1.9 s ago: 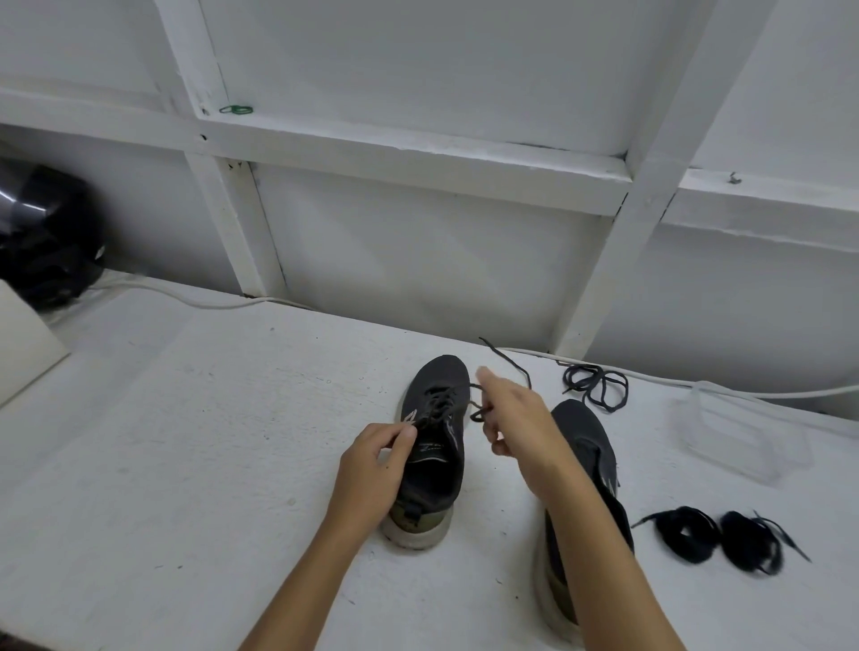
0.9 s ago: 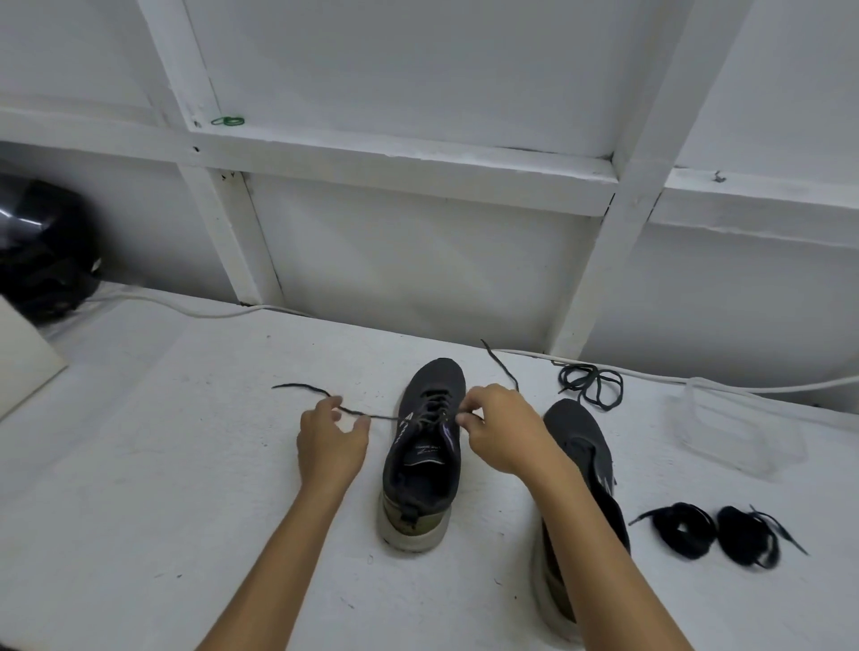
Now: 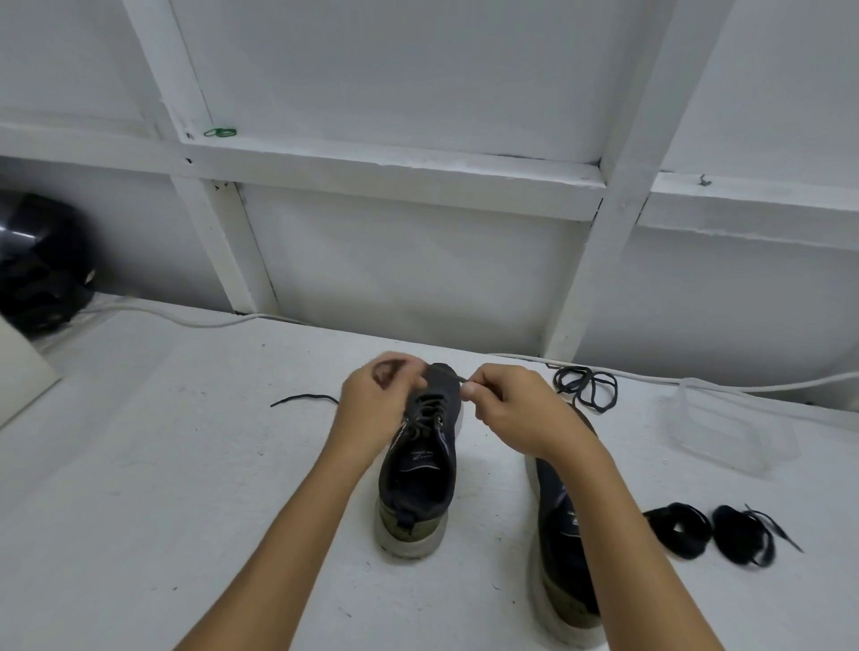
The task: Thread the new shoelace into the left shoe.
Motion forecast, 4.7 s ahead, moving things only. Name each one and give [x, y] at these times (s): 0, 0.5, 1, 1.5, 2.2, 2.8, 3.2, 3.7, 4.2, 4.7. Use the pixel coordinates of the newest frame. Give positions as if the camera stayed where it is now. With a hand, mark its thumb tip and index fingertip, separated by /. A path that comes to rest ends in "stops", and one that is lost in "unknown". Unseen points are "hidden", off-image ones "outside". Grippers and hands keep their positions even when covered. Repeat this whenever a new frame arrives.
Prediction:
dark gray shoelace: [429, 403] [426, 402] [433, 409] [441, 417] [443, 419] [441, 419] [435, 420] [428, 419] [403, 415] [417, 410]
left hand: [415, 358]/[422, 365] [437, 385]/[440, 388] [406, 398]/[387, 377] [440, 436]/[441, 437] [434, 445]/[437, 436] [437, 448]/[440, 439] [423, 434]/[425, 439] [429, 449]/[433, 436] [369, 368]/[376, 365] [365, 395]/[366, 377]
right hand: [467, 382]/[469, 405] [449, 394]/[443, 410] [474, 404]/[471, 407] [469, 429]/[465, 425] [460, 440]/[445, 439] [457, 441]/[445, 437] [435, 454]/[441, 430] [444, 456]/[435, 443] [448, 455]/[437, 444] [438, 449]/[435, 427]

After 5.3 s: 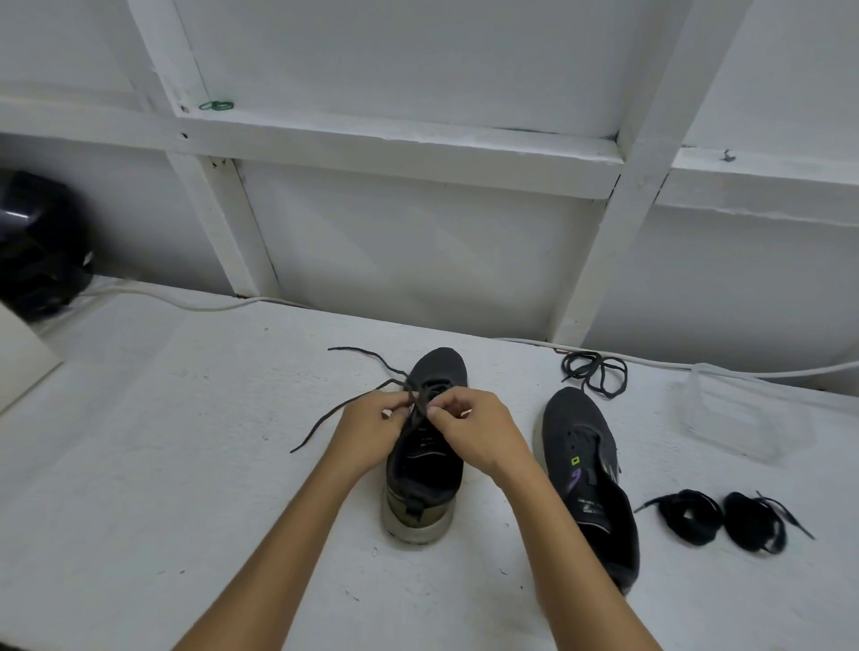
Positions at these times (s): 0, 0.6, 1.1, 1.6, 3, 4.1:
left hand: [407, 403]/[424, 391] [419, 393]/[420, 399] [425, 392]/[428, 391] [420, 391]/[419, 390] [413, 401]/[414, 403] [440, 416]/[434, 404]
right hand: [432, 406]/[427, 411] [449, 394]/[448, 396] [449, 396]/[435, 388] [452, 391]/[447, 383] [446, 402]/[447, 406] [450, 398]/[449, 404]

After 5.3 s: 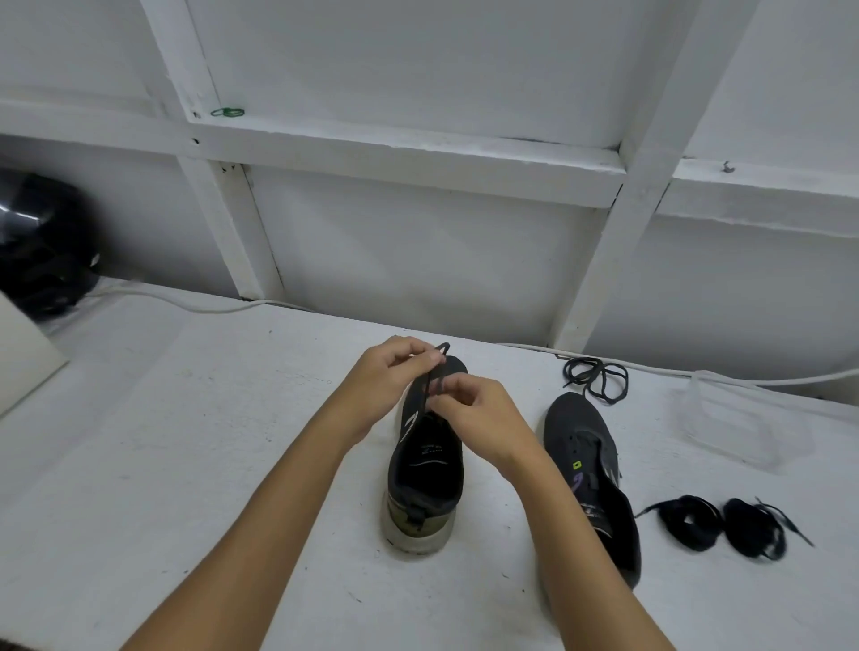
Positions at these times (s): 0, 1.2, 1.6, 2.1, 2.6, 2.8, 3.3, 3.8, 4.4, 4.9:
dark gray shoelace: [432, 384] [440, 394] [429, 396] [432, 417] stops
left hand: [437, 355]/[443, 361] [439, 412]/[425, 407] [375, 352]/[380, 348] [358, 390]/[349, 395] [400, 420]/[410, 419] [386, 414]/[394, 415] [416, 444]/[417, 420] [426, 425]/[423, 414] [426, 419]/[426, 420] [406, 421]/[415, 420]
right hand: [434, 398]/[423, 394] [455, 376]/[444, 389] [474, 358]/[467, 370] [506, 397]/[523, 388] [443, 430]/[446, 421] [502, 410]/[497, 415] [429, 442]/[431, 407] [447, 431]/[447, 406] [446, 430]/[446, 409] [446, 414]/[437, 420]

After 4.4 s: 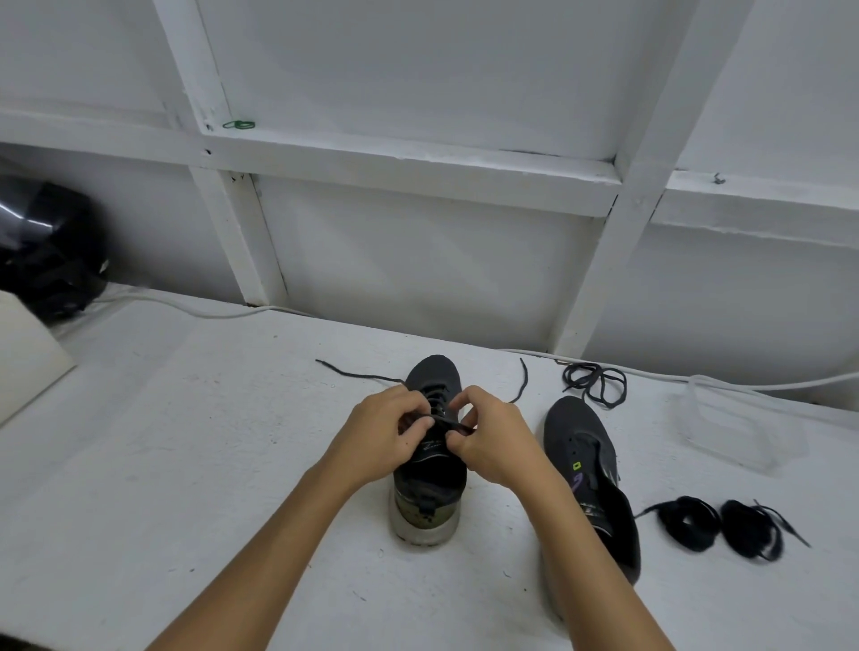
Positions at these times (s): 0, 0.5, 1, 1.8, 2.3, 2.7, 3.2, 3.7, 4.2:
left hand: [429, 420]/[429, 420] [410, 422]/[418, 421] [408, 414]/[411, 420] [400, 399]/[409, 387] [430, 404]/[428, 377] [433, 403]/[440, 390] [425, 384]/[434, 385] [429, 405]/[433, 399] [392, 401]/[407, 399]
right hand: [449, 431]/[449, 410] [449, 415]/[440, 421] [475, 416]/[468, 424] [481, 407]/[466, 389] [446, 399]/[454, 381] [447, 404]/[438, 391] [444, 401]/[434, 397] [445, 409]/[436, 399] [460, 411]/[456, 414]

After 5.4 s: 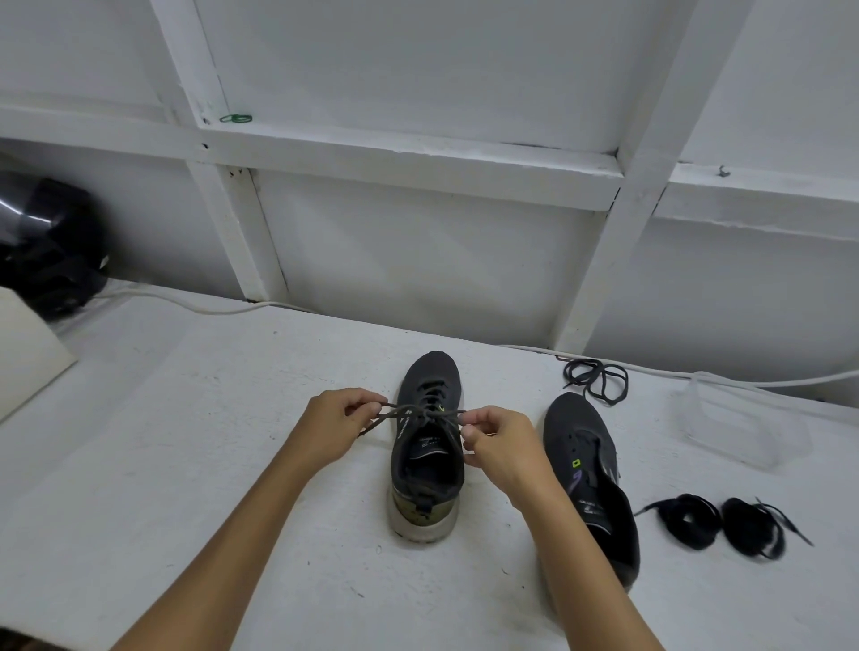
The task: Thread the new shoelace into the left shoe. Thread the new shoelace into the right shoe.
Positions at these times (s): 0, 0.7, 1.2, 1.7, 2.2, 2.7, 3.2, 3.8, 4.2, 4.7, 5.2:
dark gray sneaker: [589, 501] [589, 501] [589, 501] [589, 501] [589, 501] [589, 501] [588, 509] [567, 501] [561, 498] stops
left hand: [374, 405]/[388, 405] [367, 403]/[376, 408] [367, 396]/[373, 394] [424, 410]/[420, 399] [407, 422]/[416, 414] [433, 398]/[440, 404] [578, 483]/[569, 454] [557, 477]/[555, 454] [547, 450]/[555, 450] [563, 377]/[565, 384] [604, 369]/[600, 377]
right hand: [471, 427]/[460, 426] [492, 433]/[480, 439] [487, 424]/[476, 432] [468, 404]/[458, 403] [435, 426]/[426, 416] [496, 424]/[483, 417] [612, 470]/[611, 448] [590, 479]/[573, 466] [605, 455]/[596, 483] [596, 410]/[596, 428] [633, 386]/[631, 398]

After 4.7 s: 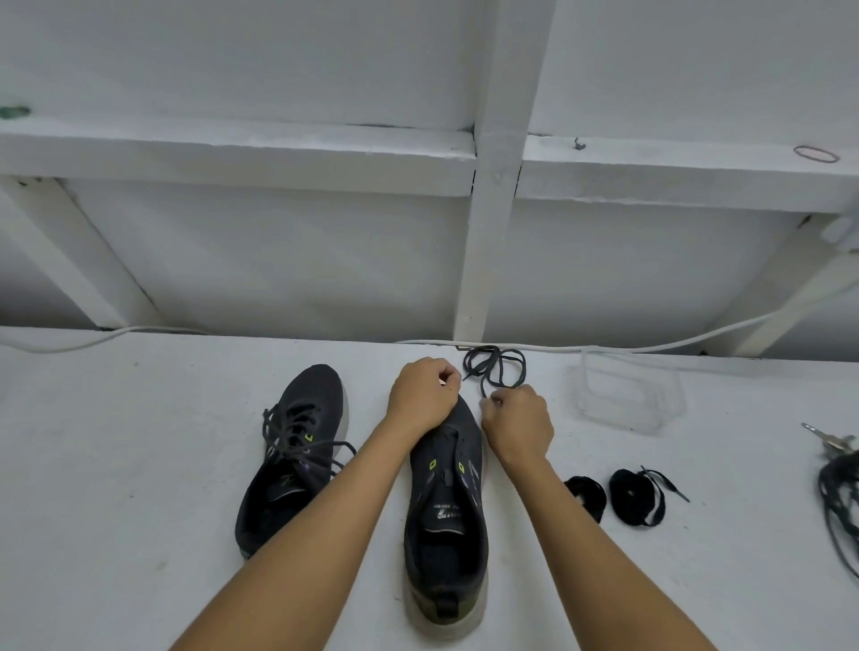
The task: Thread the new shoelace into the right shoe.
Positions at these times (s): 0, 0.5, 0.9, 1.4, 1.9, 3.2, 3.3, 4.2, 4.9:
dark gray shoelace: [493, 368] [497, 377] [477, 373] [463, 387] [461, 380] [465, 388] [461, 390] [445, 387] [437, 394]
left hand: [453, 374]/[457, 380] [488, 363]/[487, 371] [459, 342]/[453, 355] [434, 374]/[422, 396] [410, 376]/[411, 404] [402, 404]/[400, 434] [387, 399]/[386, 430] [381, 392]/[382, 424] [418, 400]/[412, 431]
right hand: [493, 402]/[493, 420] [518, 377]/[516, 390] [518, 368]/[514, 380] [512, 357]/[501, 381] [501, 368]/[481, 405] [494, 373]/[483, 387] [513, 374]/[498, 394] [515, 357]/[491, 375] [437, 383]/[431, 412]

